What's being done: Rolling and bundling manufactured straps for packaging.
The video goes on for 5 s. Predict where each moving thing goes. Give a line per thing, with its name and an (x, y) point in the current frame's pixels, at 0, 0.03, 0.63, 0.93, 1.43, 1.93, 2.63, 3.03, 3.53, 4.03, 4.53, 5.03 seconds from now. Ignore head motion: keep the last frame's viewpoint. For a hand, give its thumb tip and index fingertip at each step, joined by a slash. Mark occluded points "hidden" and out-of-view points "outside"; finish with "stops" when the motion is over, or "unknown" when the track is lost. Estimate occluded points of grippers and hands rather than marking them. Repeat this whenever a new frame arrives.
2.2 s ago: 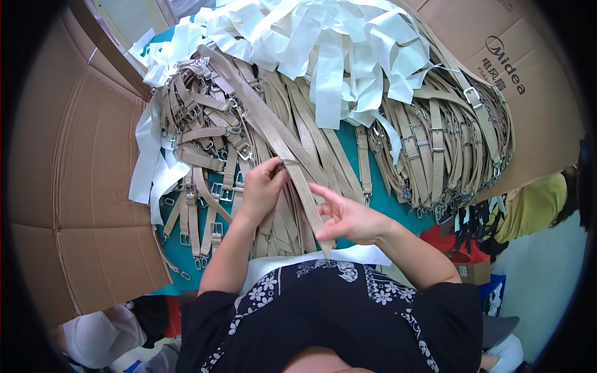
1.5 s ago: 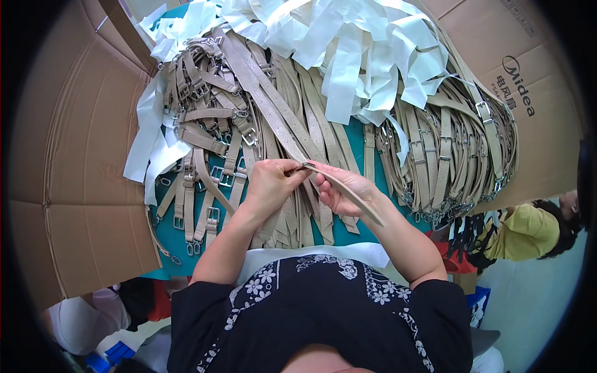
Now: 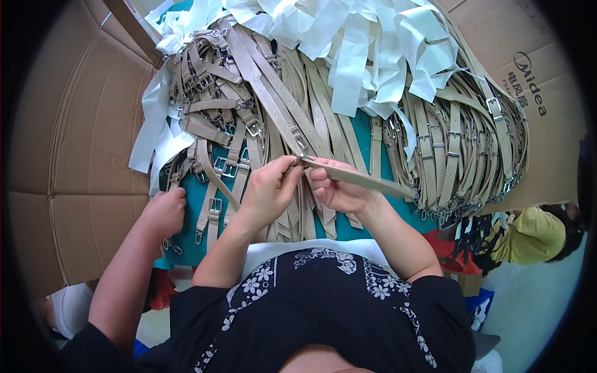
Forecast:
long beige strap with buckle: (287, 138) (287, 138) (286, 135) (296, 128) (292, 115) (278, 114) (276, 131) (283, 123) (296, 117) (469, 30) (479, 58) hidden
long beige strap: (285, 101) (285, 101) (285, 101) (285, 101) (285, 101) (285, 101) (285, 101) (285, 101) (285, 101) (285, 101) (285, 101) (279, 88)
short beige buckle strap: (289, 121) (289, 121) (289, 121) (289, 121) (289, 121) (289, 121) (289, 121) (289, 121) (289, 121) (289, 121) (289, 121) (289, 141)
left hand: (299, 171)/(297, 164) (301, 171)/(298, 163) (302, 172)/(299, 168) (302, 167)/(303, 166) (288, 181)/(274, 170) (267, 146)/(258, 148) (275, 173)/(268, 171) (281, 175)/(273, 173) (276, 121)/(304, 139) outside (272, 80)/(270, 77) (289, 151)/(296, 137)
right hand: (321, 158)/(303, 159) (321, 158)/(305, 160) (327, 160)/(315, 162) (310, 161)/(300, 156) (296, 132)/(293, 137) (281, 138)/(283, 146) (279, 142)/(281, 152) (288, 138)/(291, 149) (334, 136)/(333, 145) (521, 125)/(528, 106) (329, 146)/(337, 138) (330, 144)/(337, 152)

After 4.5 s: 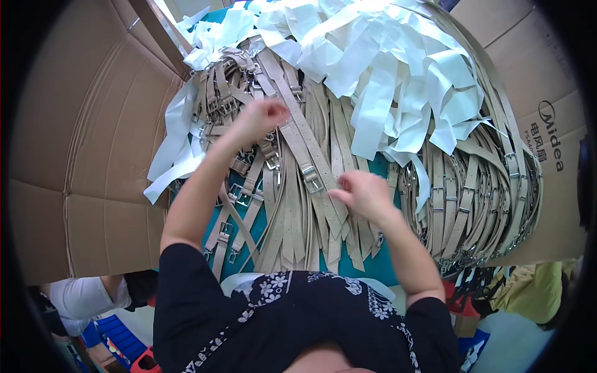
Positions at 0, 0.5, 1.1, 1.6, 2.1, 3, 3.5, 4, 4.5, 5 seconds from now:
long beige strap: (300, 126) (294, 128) (304, 142) (299, 155) (288, 176) (290, 157) (287, 167) (287, 175) (287, 180) (314, 169)
short beige buckle strap: (303, 160) (300, 181) (283, 252) (266, 260) (275, 251) (289, 204) (283, 209) (285, 223) (285, 225) (291, 224)
left hand: (288, 116)/(287, 113) (299, 190)/(307, 178) (305, 236)/(309, 233) (282, 259)/(277, 247) (295, 248)/(285, 236) (296, 200)/(295, 193) (291, 208)/(291, 202) (292, 221)/(293, 217) (292, 224)/(293, 223) (289, 225)/(279, 206)
right hand: (338, 189)/(347, 181) (339, 188)/(345, 196) (350, 216)/(348, 223) (296, 192)/(288, 202) (288, 222)/(286, 230) (302, 206)/(306, 182) (302, 232)/(299, 194) (303, 220)/(302, 194) (300, 228)/(298, 207) (300, 209)/(305, 214)

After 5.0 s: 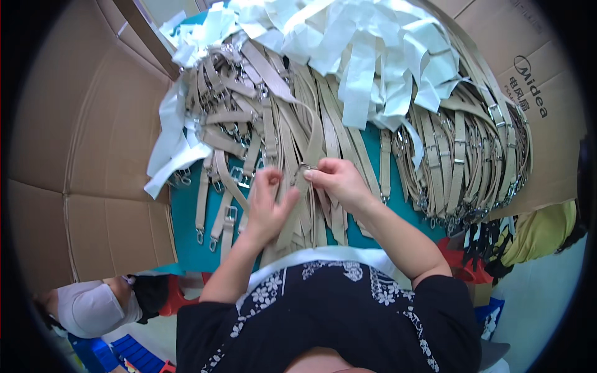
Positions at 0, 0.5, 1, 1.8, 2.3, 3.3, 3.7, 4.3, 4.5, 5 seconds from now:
long beige strap: (315, 140) (317, 166) (301, 146) (300, 152) (318, 138) (452, 21) (458, 37) hidden hidden hidden
short beige buckle strap: (298, 196) (297, 212) (296, 229) (295, 235) (320, 212) (524, 103) hidden hidden hidden hidden
long beige strap: hidden hidden hidden hidden hidden (293, 117) (291, 120) (306, 130) (313, 130) (315, 115)
short beige buckle strap: (270, 135) (270, 135) (270, 135) (270, 135) (270, 135) (270, 135) (270, 135) (266, 155) (229, 151) (272, 156)
left hand: (298, 196)/(285, 180) (311, 268)/(304, 263) (290, 190)/(287, 185) (295, 207)/(289, 203) (317, 233)/(308, 238) outside (272, 113)/(260, 114) (266, 165)/(276, 155) (237, 145)/(241, 140) (284, 128)/(287, 129)
right hand: (306, 179)/(311, 185) (315, 221)/(320, 227) (301, 181)/(306, 188) (305, 188)/(307, 196) (323, 159)/(319, 170) (530, 104)/(532, 92) (307, 169)/(323, 164) (356, 209)/(368, 215) (377, 225)/(384, 231) (365, 187)/(376, 194)

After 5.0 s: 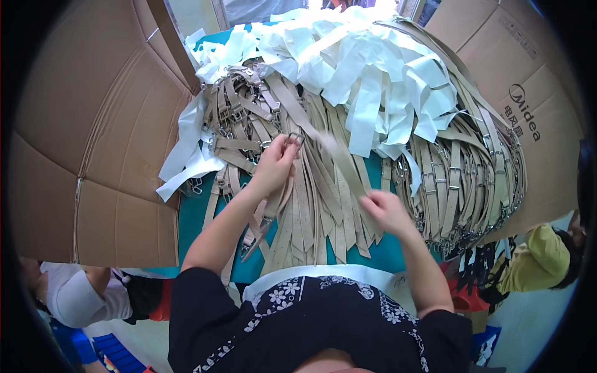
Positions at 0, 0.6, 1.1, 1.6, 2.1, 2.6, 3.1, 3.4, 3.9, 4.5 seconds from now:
long beige strap: (323, 140) (318, 167) (324, 176) (332, 166) (328, 162) (330, 179) (332, 183) (324, 179) (329, 179) (328, 185)
short beige buckle strap: (282, 173) (288, 194) (282, 176) (286, 196) (292, 227) (301, 272) (320, 241) (323, 214) (328, 221) (322, 223)
left hand: (294, 149)/(297, 150) (299, 178)/(304, 176) (305, 128)/(287, 133) (299, 118)/(293, 120) (282, 113)/(275, 132) (309, 282)/(309, 265) (323, 235)/(324, 224) (330, 215)/(330, 209) (336, 223)/(337, 217) (325, 223)/(325, 216)
right hand: (365, 207)/(374, 215) (378, 249)/(379, 252) (393, 247)/(396, 244) (419, 245)/(421, 233) (403, 246)/(396, 256) (345, 212)/(342, 220) (335, 252)/(334, 221) (349, 256)/(348, 218) (344, 221)/(334, 211) (330, 227)/(326, 215)

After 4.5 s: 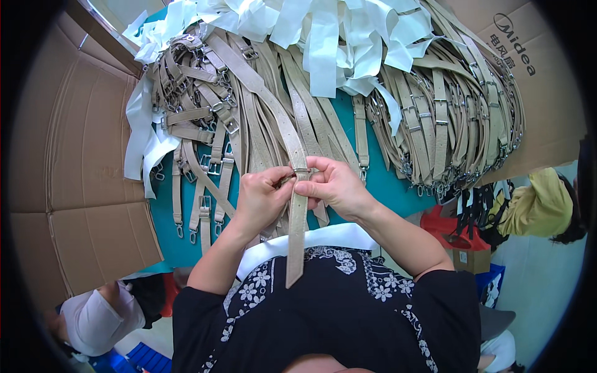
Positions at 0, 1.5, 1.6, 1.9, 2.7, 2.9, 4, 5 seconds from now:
long beige strap: (289, 135) (307, 107) (307, 106) (293, 101) (284, 103) (286, 101) (461, 19) (441, 1)
short beige buckle strap: (288, 182) hidden hidden (280, 192) (282, 193) (282, 193) (517, 94) hidden
white paper strip: (312, 238) (312, 238) (312, 238) (312, 238) (312, 238) (312, 238) (312, 238) (274, 119)
left hand: (293, 181)/(291, 172) (283, 188)/(279, 182) (287, 197)/(283, 194) (281, 206)/(272, 196) (278, 176)/(264, 170) (284, 182)/(269, 185) outside (206, 180)/(211, 158)
right hand: (296, 186)/(292, 171) (295, 145)/(295, 156) (293, 141)/(294, 154) (290, 130)/(293, 141) (276, 132)/(283, 146) (281, 129)/(285, 143) (521, 71)/(523, 59) (381, 25)/(363, 21)

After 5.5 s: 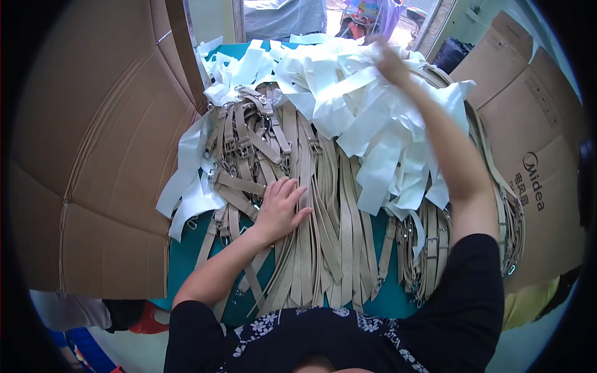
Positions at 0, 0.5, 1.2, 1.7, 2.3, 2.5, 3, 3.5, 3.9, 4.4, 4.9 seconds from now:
long beige strap: (305, 177) (305, 177) (305, 177) (305, 177) (305, 177) (305, 177) (300, 208) (297, 218) (296, 232) (327, 204) (325, 222)
short beige buckle strap: (312, 140) (312, 140) (312, 140) (312, 140) (312, 140) (312, 140) (312, 140) (300, 144) (304, 154) (264, 280) (294, 293)
white paper strip: (373, 76) (356, 72) (356, 72) (356, 72) (356, 72) (356, 72) (356, 72) (356, 72) (356, 72) hidden hidden
pile of white paper strips: (368, 107) (376, 97) (369, 105) (393, 105) (384, 122) stops
left hand: (292, 215)/(284, 192) (299, 214)/(290, 190) (300, 212)/(292, 190) (299, 211)/(292, 191) (300, 214)/(292, 190) (303, 218)/(288, 198) (294, 193)/(288, 202) (298, 141)/(297, 140) (301, 151)/(304, 149) (269, 282)/(275, 265) (299, 298)/(300, 288)
right hand: (344, 63)/(344, 49) (335, 85)/(337, 78) (243, 91)/(237, 84) (315, 83)/(319, 78) (287, 111)/(300, 110) (290, 150)/(296, 146) (300, 250)/(303, 256) (313, 274)/(308, 275) (290, 293)/(306, 292) (324, 256)/(316, 262) (312, 273)/(310, 278)

